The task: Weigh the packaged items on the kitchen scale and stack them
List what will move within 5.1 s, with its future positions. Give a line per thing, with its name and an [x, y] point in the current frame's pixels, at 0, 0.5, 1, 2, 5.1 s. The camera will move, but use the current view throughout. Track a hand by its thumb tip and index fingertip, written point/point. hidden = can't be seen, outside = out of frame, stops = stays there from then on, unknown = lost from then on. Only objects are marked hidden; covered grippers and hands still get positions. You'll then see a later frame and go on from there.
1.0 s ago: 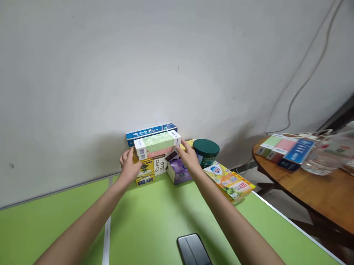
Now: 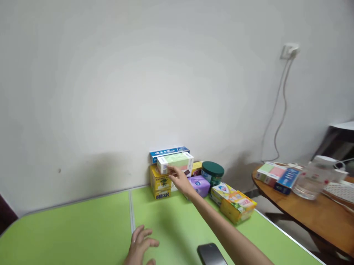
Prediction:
right hand: [170, 175]/[166, 168] [148, 196]/[145, 196] outside unknown

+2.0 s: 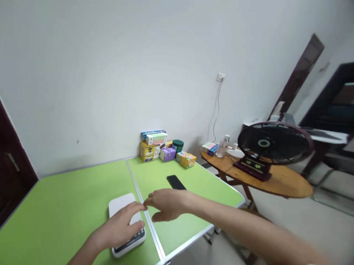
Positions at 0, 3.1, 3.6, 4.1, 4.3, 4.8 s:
green and white toothpaste box: [157, 137] [157, 137] [161, 138] [139, 201] [134, 205] [133, 204]
left hand: [144, 221]/[148, 208] [152, 145]/[147, 139] [155, 144]/[153, 136] [122, 223]/[115, 206] [114, 232]/[109, 212] [107, 238]/[103, 223]
right hand: [153, 222]/[144, 209] [170, 141]/[171, 137] [171, 139]/[170, 134] [157, 211]/[157, 197] [153, 216]/[152, 200] [155, 199]/[153, 197]

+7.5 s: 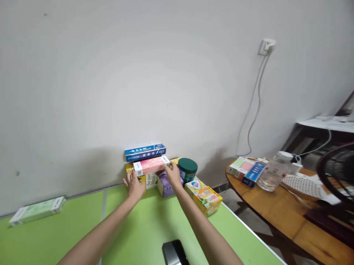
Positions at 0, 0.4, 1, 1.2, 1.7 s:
pink and white toothpaste box: [152, 166] [136, 212] outside outside outside
left hand: [142, 183]/[136, 169] [101, 260]/[99, 221] outside outside outside
right hand: [166, 167]/[165, 161] [161, 237]/[164, 212] outside outside outside

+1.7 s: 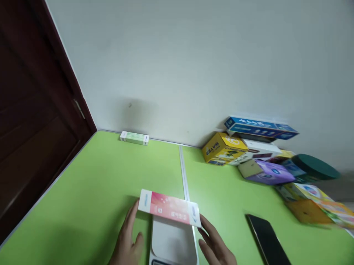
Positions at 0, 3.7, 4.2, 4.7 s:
pink and white toothpaste box: [169, 208] [135, 134] stops
orange and yellow soap pack: [326, 213] [179, 222] [189, 224] [159, 185]
left hand: [137, 230]/[137, 201] [170, 244]/[165, 217] [169, 256]/[165, 222] [137, 200]/[134, 182]
right hand: [200, 236]/[197, 214] outside/[202, 237] unknown

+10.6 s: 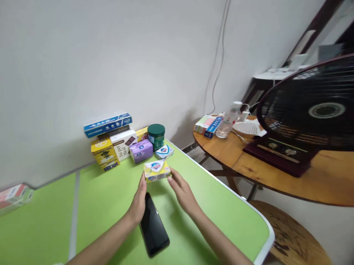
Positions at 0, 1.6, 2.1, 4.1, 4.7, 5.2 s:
yellow and white soap box: [157, 170] outside outside hidden outside outside
white and blue soap box: [164, 152] [164, 152] hidden [165, 155] outside outside
left hand: [144, 181]/[144, 171] outside outside [170, 166]/[159, 153] outside outside
right hand: [168, 175]/[166, 165] outside/[18, 259] outside [172, 154]/[171, 151] outside outside

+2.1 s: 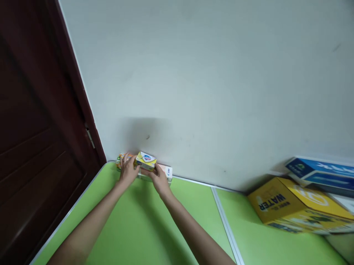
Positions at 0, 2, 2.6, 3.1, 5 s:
left hand: [137, 166]/[137, 158] outside unknown
right hand: [148, 172]/[148, 159] outside unknown

